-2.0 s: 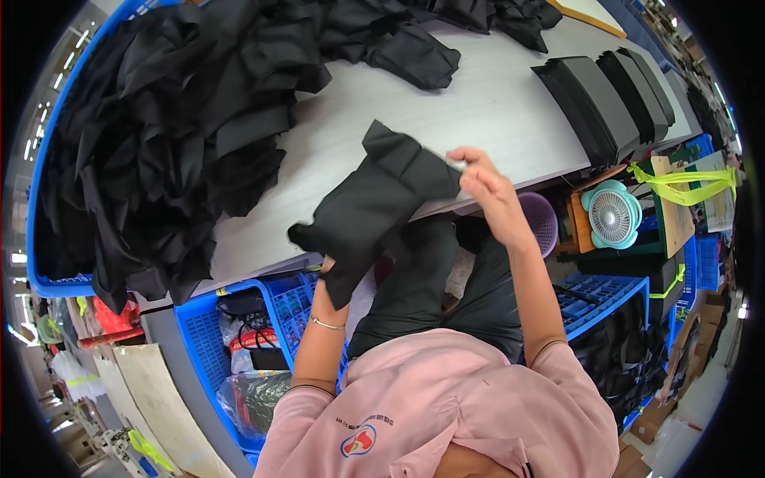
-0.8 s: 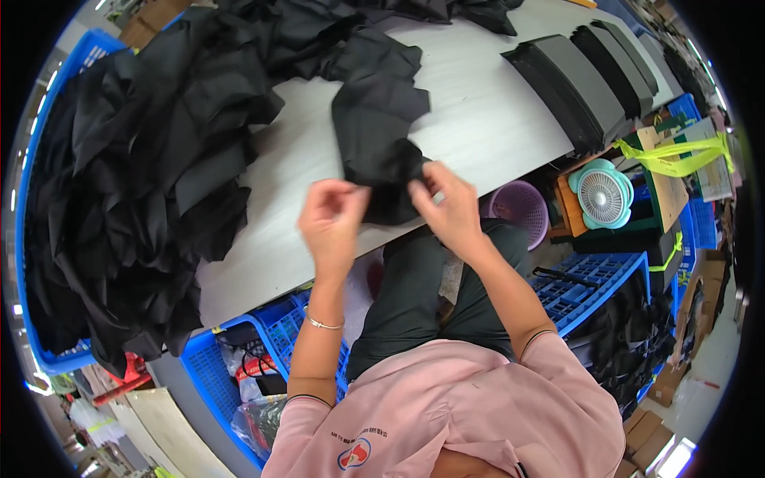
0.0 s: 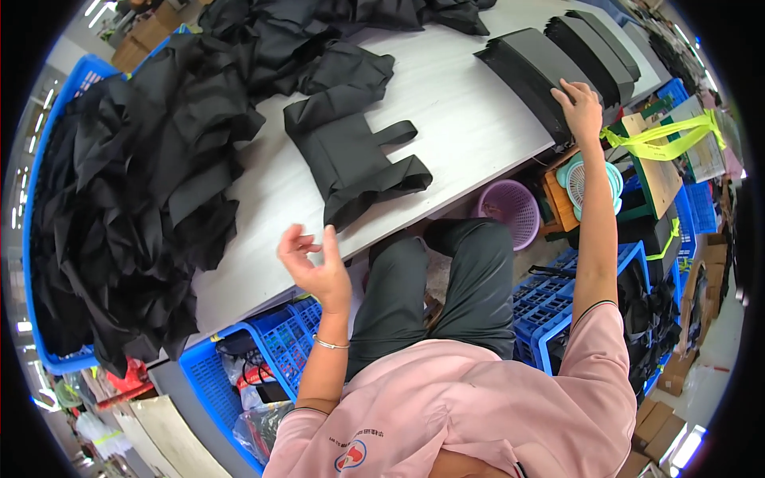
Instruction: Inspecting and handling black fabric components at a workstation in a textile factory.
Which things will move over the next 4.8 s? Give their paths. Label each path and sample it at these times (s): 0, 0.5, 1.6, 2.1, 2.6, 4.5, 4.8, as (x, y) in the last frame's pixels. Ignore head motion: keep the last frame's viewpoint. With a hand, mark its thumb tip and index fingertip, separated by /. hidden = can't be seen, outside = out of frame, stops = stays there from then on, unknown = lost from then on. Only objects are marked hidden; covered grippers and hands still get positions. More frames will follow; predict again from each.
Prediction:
black fabric sleeve with loop: (349, 155) (350, 155) (347, 166) (347, 166) (353, 172) (417, 219) (411, 216)
dark gray stiff panel: (550, 69) (533, 81) (442, 273) (435, 280) (426, 265) hidden hidden
dark gray stiff panel: hidden (560, 76) (488, 111) stops
left hand: (327, 230)/(294, 224) (396, 221)/(382, 192) (425, 297)/(462, 243) (440, 270)/(437, 249) (384, 251)/(378, 238) (418, 292)/(414, 266) (407, 298)/(400, 265)
right hand: (555, 92)/(561, 82) (526, 118)/(529, 106) (463, 312)/(458, 308) (458, 305)/(458, 280) (453, 275)/(453, 245) (444, 224)/(427, 219) (441, 220)/(421, 213)

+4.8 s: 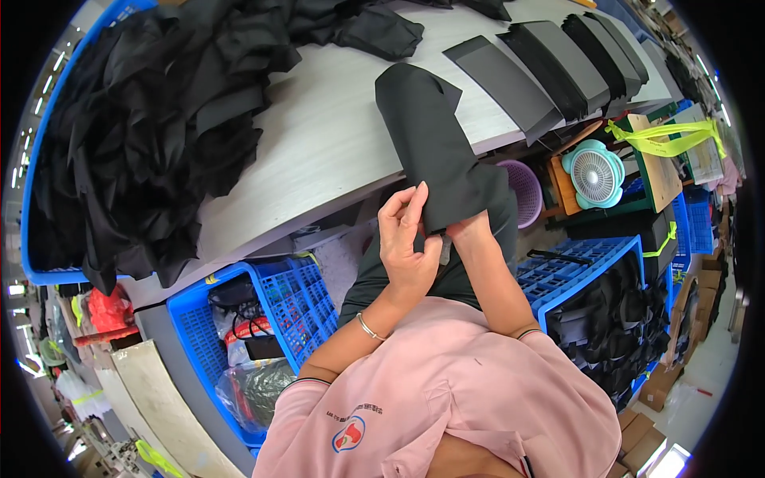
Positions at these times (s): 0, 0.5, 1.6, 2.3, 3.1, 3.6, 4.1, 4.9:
black fabric sleeve with loop: (435, 148) (401, 128) (396, 141) (409, 221) (459, 254) (504, 269) (518, 279) hidden
left hand: (423, 230)/(424, 185) (374, 221)/(364, 189) (381, 210)/(360, 195) (374, 228)/(378, 212) (442, 248)/(440, 225) (472, 263)/(481, 247) (504, 261)/(508, 255) (409, 220)/(414, 213)
right hand: (459, 164)/(439, 158) (405, 188)/(402, 169) (393, 207)/(389, 194) (462, 239)/(466, 230) (487, 258)/(490, 244) (534, 275)/(529, 260) (533, 269)/(539, 254) (616, 313)/(625, 316)

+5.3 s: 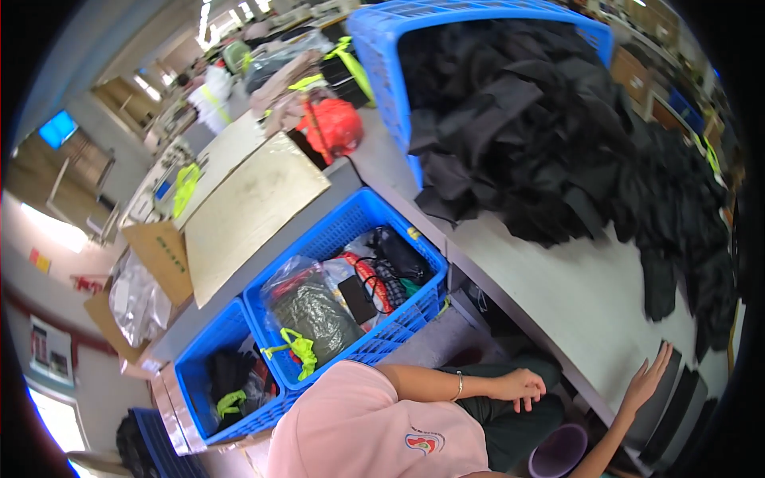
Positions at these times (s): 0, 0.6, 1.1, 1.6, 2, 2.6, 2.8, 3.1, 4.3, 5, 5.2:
black fabric sleeve with loop: (659, 282) (648, 313) (594, 324) (610, 328) (594, 348) (586, 385) (580, 365) (556, 362) (509, 417) (520, 374) (518, 371)
left hand: (538, 392)/(541, 393) (545, 391)/(548, 391) (564, 352)/(583, 336) (587, 359)/(595, 356) (570, 401)/(574, 397) (582, 360)/(582, 362) (584, 321)/(582, 329) (578, 307)/(576, 309) (533, 395)/(537, 408) (552, 374)/(576, 342) (552, 363)/(570, 328)
right hand: (650, 363)/(665, 344) (644, 355)/(645, 349) (573, 380)/(582, 379) (565, 355)/(571, 351) (576, 367)/(582, 367) (563, 375)/(568, 373) (537, 379)/(540, 375) (540, 411)/(551, 403) (493, 363)/(486, 373) (540, 387)/(543, 388) (544, 401)/(537, 392)

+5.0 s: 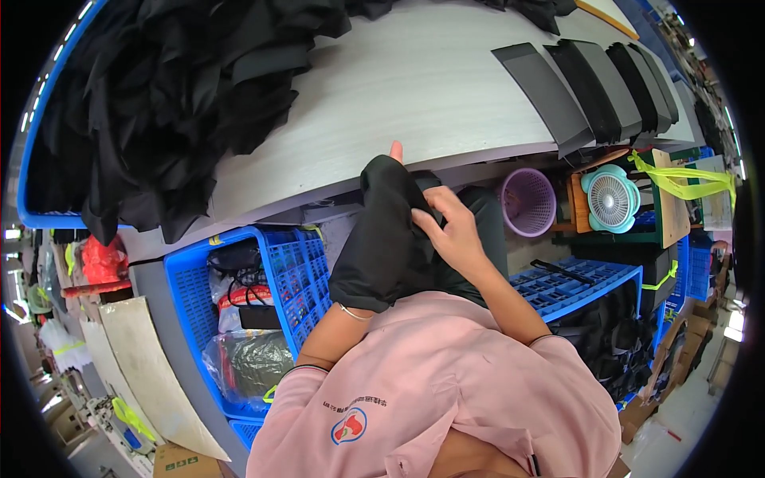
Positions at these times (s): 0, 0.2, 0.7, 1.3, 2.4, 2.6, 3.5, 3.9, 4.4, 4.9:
black fabric sleeve with loop: (382, 237) (370, 242) (380, 231) (398, 240) (402, 90) (398, 97) (406, 92) (414, 90) stops
left hand: (411, 198)/(395, 151) (394, 195)/(372, 150) (396, 200)/(400, 168) (401, 206)/(413, 186) (365, 98)/(367, 88) (384, 97)/(381, 95) (371, 117)/(369, 112) (410, 143)/(401, 129) (389, 131)/(382, 95) (416, 150)/(404, 129)
right hand: (421, 214)/(426, 210) (434, 226)/(419, 227) (429, 205)/(445, 161) (441, 197)/(440, 186) (414, 130)/(422, 117) (411, 127)/(423, 116) (460, 121)/(464, 116) (462, 124)/(470, 115) (463, 132)/(467, 112) (541, 111)/(547, 113)

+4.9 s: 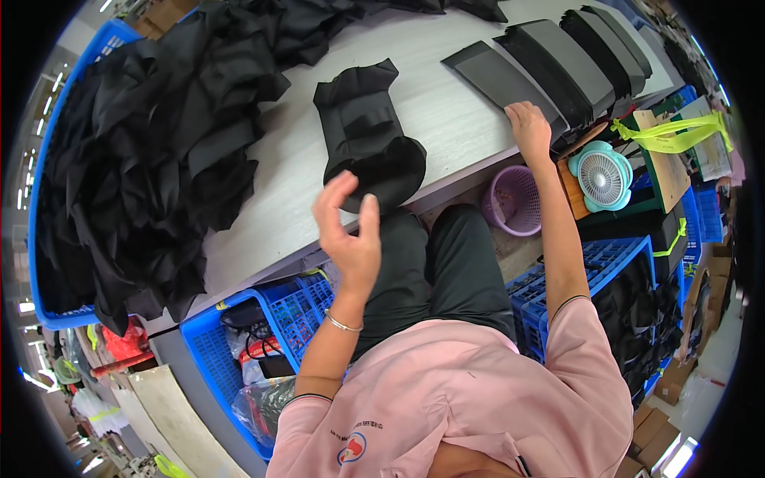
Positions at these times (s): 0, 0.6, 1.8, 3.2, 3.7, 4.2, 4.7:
black fabric sleeve with loop: (368, 135) (368, 135) (368, 135) (434, 165) (439, 168) (430, 167) (388, 163)
dark gray stiff panel: (504, 88) (496, 123) (438, 241) hidden hidden hidden hidden
left hand: (373, 199)/(356, 182) (465, 241)/(469, 230) (452, 260)/(458, 237) (433, 252)/(403, 208) (426, 257)/(423, 219) (418, 260)/(403, 216) (370, 243)/(364, 218)
right hand: (505, 111)/(512, 111) (499, 157)/(494, 134) (464, 275)/(472, 244) (459, 186)/(440, 177) (461, 195)/(443, 189) (452, 190)/(430, 186) (398, 223)/(391, 211)

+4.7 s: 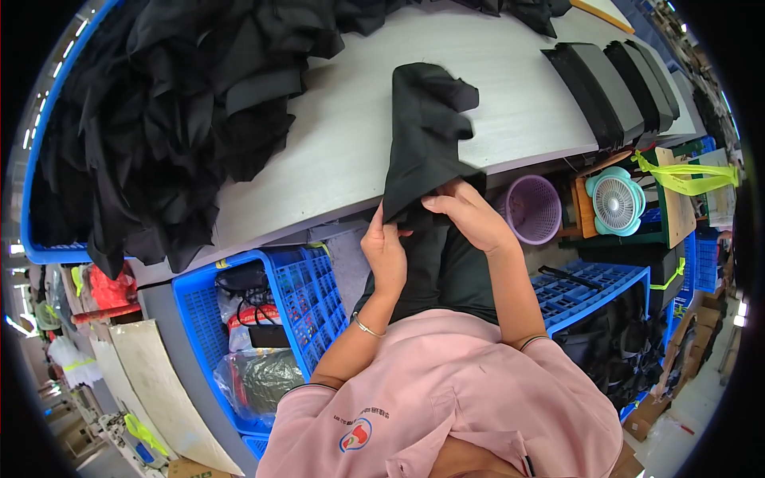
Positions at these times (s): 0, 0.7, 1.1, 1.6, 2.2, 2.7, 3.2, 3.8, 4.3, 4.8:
black fabric sleeve with loop: (427, 143) (435, 135) (442, 153) (416, 217) (441, 251) (581, 323) (576, 333) hidden hidden hidden
black fabric sleeve with loop: hidden hidden hidden hidden hidden hidden hidden (282, 78) (438, 174) (475, 219)
left hand: (396, 219)/(395, 193) (440, 224)/(446, 216) (409, 228)/(404, 215) (398, 222)/(404, 213) (407, 230)/(420, 218) (474, 263)/(478, 248) (428, 215)/(430, 201) (301, 110)/(300, 100) (468, 240)/(472, 233) (482, 244)/(486, 239)
right hand: (432, 202)/(425, 190) (418, 210)/(417, 197) (417, 217)/(422, 208) (433, 285)/(433, 282) (487, 236)/(476, 241) (604, 323)/(604, 319) (557, 330)/(571, 323) (525, 255)/(526, 242) (430, 192)/(421, 175) (444, 175)/(436, 163)

